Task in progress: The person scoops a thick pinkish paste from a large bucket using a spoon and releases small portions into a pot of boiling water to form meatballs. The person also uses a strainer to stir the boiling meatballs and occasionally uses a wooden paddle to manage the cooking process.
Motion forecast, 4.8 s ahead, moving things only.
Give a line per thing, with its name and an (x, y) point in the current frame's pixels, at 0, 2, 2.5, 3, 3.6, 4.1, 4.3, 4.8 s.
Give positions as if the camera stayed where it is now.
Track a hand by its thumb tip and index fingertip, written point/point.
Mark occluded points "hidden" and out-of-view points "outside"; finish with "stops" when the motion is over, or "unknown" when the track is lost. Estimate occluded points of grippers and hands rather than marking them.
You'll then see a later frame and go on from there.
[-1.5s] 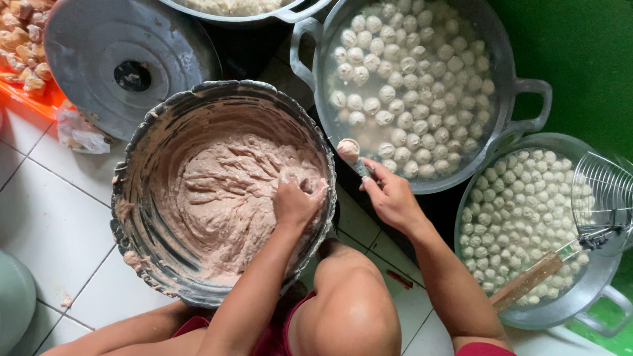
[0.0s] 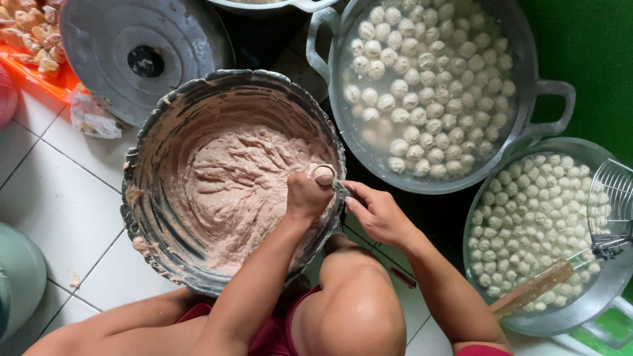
wire strainer with wooden handle: (578, 259) (578, 259) (578, 259) (578, 259) (578, 259) (578, 259) (612, 273) outside
left hand: (329, 175)/(325, 178) (240, 198)/(242, 189) unknown

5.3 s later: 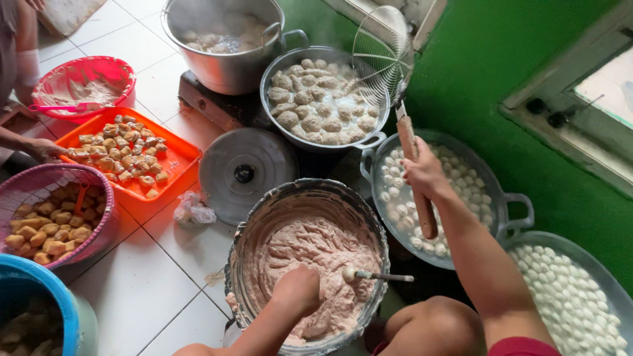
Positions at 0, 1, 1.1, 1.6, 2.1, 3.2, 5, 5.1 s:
wire strainer with wooden handle: (403, 116) (350, 130) (345, 127) (343, 99) (347, 106) (349, 100) (192, 30) (205, 32)
right hand: (408, 162)/(414, 139) (356, 172)/(357, 156) (357, 173)/(358, 153) (363, 146)/(358, 112) (375, 154)/(371, 119) (361, 147)/(369, 124) (223, 70)/(218, 60) (230, 73)/(226, 65)

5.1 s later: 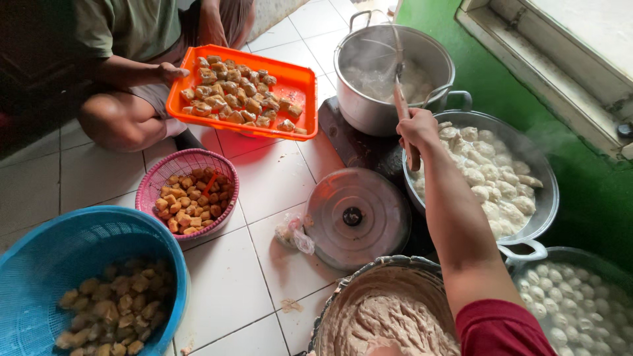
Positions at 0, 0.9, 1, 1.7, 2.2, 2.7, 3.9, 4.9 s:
wire strainer with wooden handle: (398, 85) (579, 218) (587, 230) (625, 275) (598, 255) (565, 265) (542, 205) (600, 267)
right hand: (401, 127)/(398, 117) (554, 287)/(562, 249) (558, 300)/(568, 263) (573, 338)/(592, 304) (555, 297)/(560, 273) (528, 291)/(525, 273) (459, 226)/(492, 213) outside

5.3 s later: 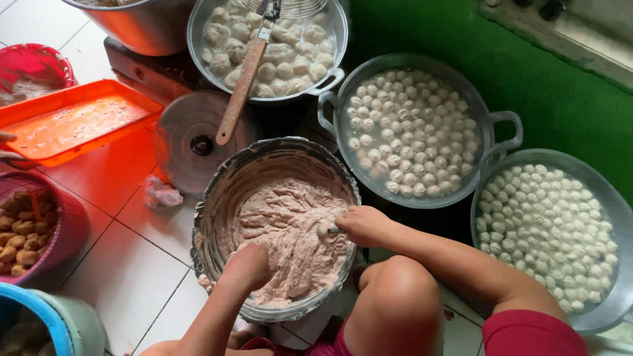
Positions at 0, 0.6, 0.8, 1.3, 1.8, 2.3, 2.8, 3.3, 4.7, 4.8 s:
small metal scoop spoon: (336, 229) (425, 156) (435, 151) (381, 165) (400, 151) (372, 173) (419, 138) (368, 175) (385, 137) (392, 128)
left hand: (277, 261)/(261, 257) (291, 222)/(280, 219) (326, 207)/(315, 204) (356, 190)/(346, 189) (349, 195)/(333, 197) (356, 197)/(352, 198) (354, 190)/(344, 192) (352, 195)/(341, 194) (349, 190)/(334, 188) (350, 186)/(338, 186)
right hand: (347, 232)/(344, 225) (424, 173)/(429, 166) (432, 170)/(435, 161) (382, 198)/(373, 186) (403, 185)/(398, 169) (379, 207)/(366, 196) (417, 175)/(413, 161) (373, 203)/(361, 196) (388, 170)/(383, 157) (392, 163)/(388, 150)

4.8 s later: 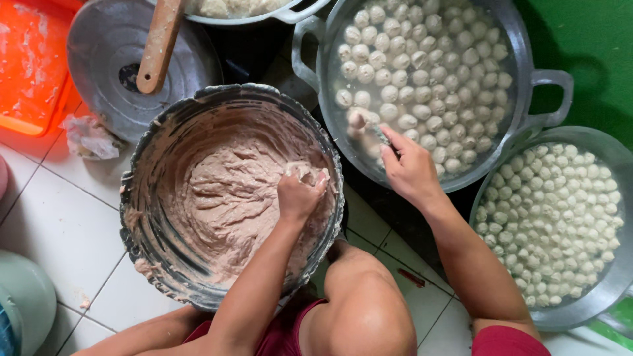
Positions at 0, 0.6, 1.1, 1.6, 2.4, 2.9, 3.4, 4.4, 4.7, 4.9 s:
small metal scoop spoon: (377, 134) (342, 171) (348, 171) (358, 154) (348, 175) (367, 154) (339, 182) (335, 185) (359, 156) (388, 133)
left hand: (325, 173)/(311, 170) (327, 175)/(312, 171) (326, 173)/(315, 174) (287, 159)/(266, 152) (327, 170)/(314, 172) (326, 172)/(307, 171) (328, 171)/(319, 175) (324, 173)/(317, 175) (312, 169)/(285, 158) (315, 173)/(300, 171)
right hand: (379, 152)/(376, 130) (355, 185)/(343, 168) (363, 185)/(353, 165) (368, 170)/(357, 151) (359, 184)/(353, 170) (373, 169)/(368, 149) (351, 196)/(339, 175) (345, 197)/(332, 182) (366, 169)/(358, 152) (391, 145)/(393, 124)

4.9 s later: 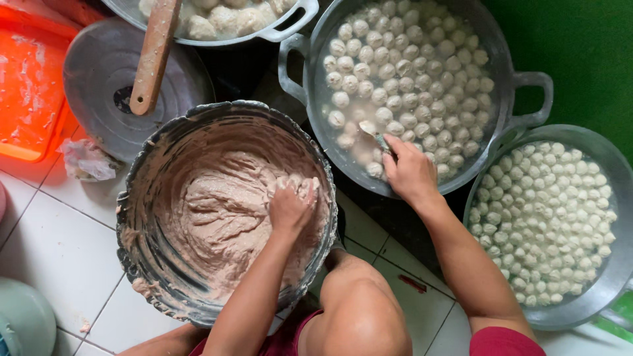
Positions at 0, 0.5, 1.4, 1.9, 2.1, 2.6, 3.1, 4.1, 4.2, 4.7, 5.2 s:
small metal scoop spoon: (382, 142) (338, 192) (338, 192) (390, 131) (404, 126) (356, 181) (352, 183) (368, 169) (381, 161) (339, 200) (403, 159)
left hand: (313, 183)/(298, 182) (329, 182)/(318, 184) (327, 182)/(321, 185) (264, 221)/(242, 219) (273, 215)/(253, 209) (327, 179)/(317, 180) (324, 188)/(306, 185) (325, 187)/(308, 183) (325, 186)/(311, 186) (331, 191)/(322, 190) (318, 173)/(303, 165)
right hand: (385, 153)/(386, 133) (349, 203)/(341, 190) (349, 205)/(340, 188) (388, 145)/(389, 129) (405, 139)/(409, 121) (370, 189)/(365, 174) (361, 196)/(353, 177) (376, 184)/(372, 162) (385, 177)/(383, 156) (351, 209)/(340, 194) (408, 172)/(411, 152)

